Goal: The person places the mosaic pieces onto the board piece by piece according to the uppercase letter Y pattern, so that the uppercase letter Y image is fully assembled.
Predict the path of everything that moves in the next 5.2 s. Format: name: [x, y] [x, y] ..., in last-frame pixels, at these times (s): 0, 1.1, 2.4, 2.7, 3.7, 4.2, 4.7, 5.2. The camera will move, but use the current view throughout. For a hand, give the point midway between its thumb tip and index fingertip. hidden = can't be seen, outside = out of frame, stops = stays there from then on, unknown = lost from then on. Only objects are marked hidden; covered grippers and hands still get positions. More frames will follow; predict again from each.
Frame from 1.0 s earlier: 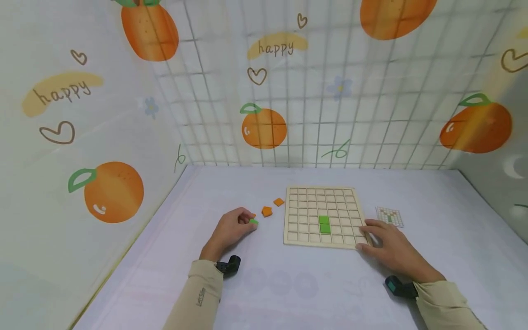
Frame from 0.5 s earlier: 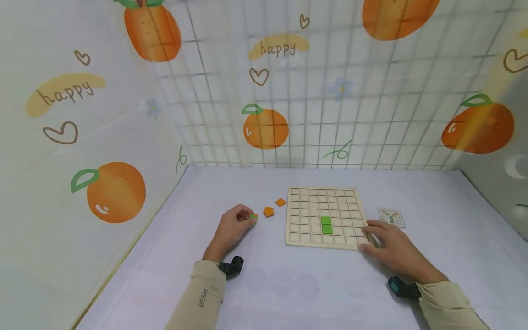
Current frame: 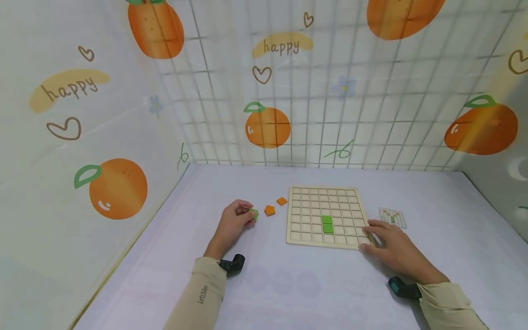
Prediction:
green square mosaic tile: [255, 213] [273, 215] [303, 208] [309, 207] [320, 204] [322, 207] [325, 209] [326, 210]
left hand: [253, 210] [272, 213] [302, 209] [308, 207] [318, 203] [320, 204] [323, 206] [323, 207]

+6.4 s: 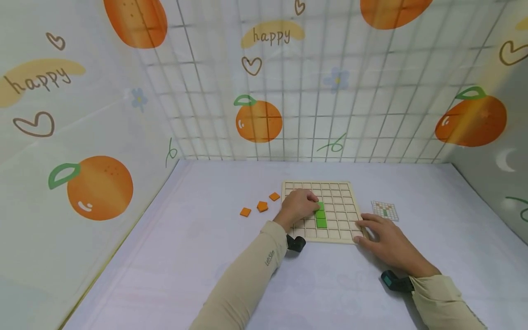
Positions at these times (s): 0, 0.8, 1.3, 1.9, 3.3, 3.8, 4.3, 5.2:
orange square mosaic tile: [262, 205] [262, 205] [262, 205] [262, 205] [262, 205] [262, 204] [267, 200] [291, 198]
left hand: [317, 204] [316, 201] [299, 193] [267, 193] [262, 205] [261, 202] [265, 198] [290, 194]

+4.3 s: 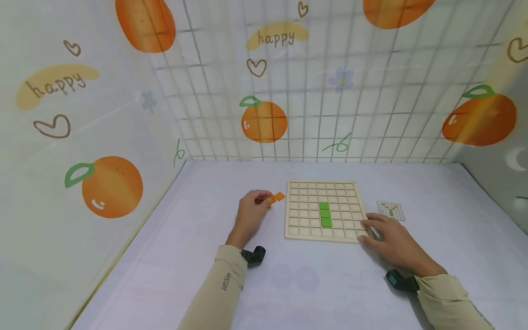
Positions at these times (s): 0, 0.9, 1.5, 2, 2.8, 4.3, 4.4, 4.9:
orange square mosaic tile: [271, 199] [295, 197] [303, 197] [308, 195] [310, 195] [313, 197] stops
left hand: [270, 198] [295, 193] [303, 193] [307, 193] stops

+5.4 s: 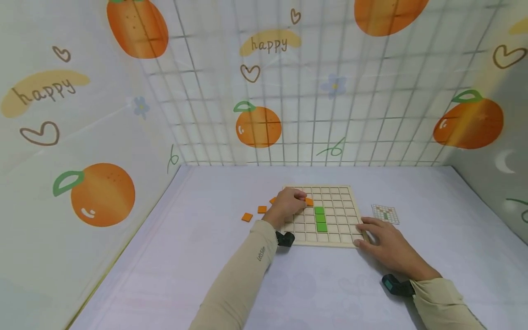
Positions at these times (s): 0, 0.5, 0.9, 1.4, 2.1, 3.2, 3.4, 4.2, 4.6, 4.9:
orange square mosaic tile: [247, 217] [247, 217] [247, 217] [247, 217] [247, 217] [247, 217] [247, 217] [246, 216] [247, 211] [256, 206]
left hand: [305, 200] [303, 198] [301, 196] [287, 195] [259, 197] [246, 214] [246, 216] [246, 217] [249, 211] [256, 205]

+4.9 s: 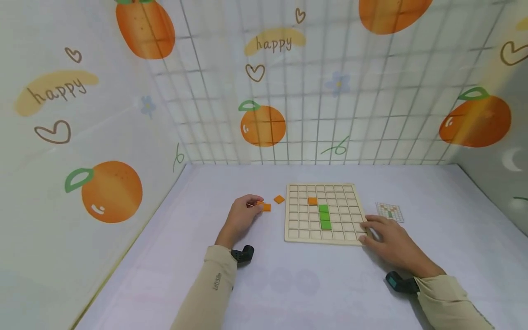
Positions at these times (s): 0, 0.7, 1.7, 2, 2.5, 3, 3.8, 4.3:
orange square mosaic tile: [261, 204] [280, 201] [293, 200] [297, 198] [296, 195] [298, 191] stops
left hand: [261, 203] [280, 199] [293, 200] [296, 199] [296, 195] [297, 191] stops

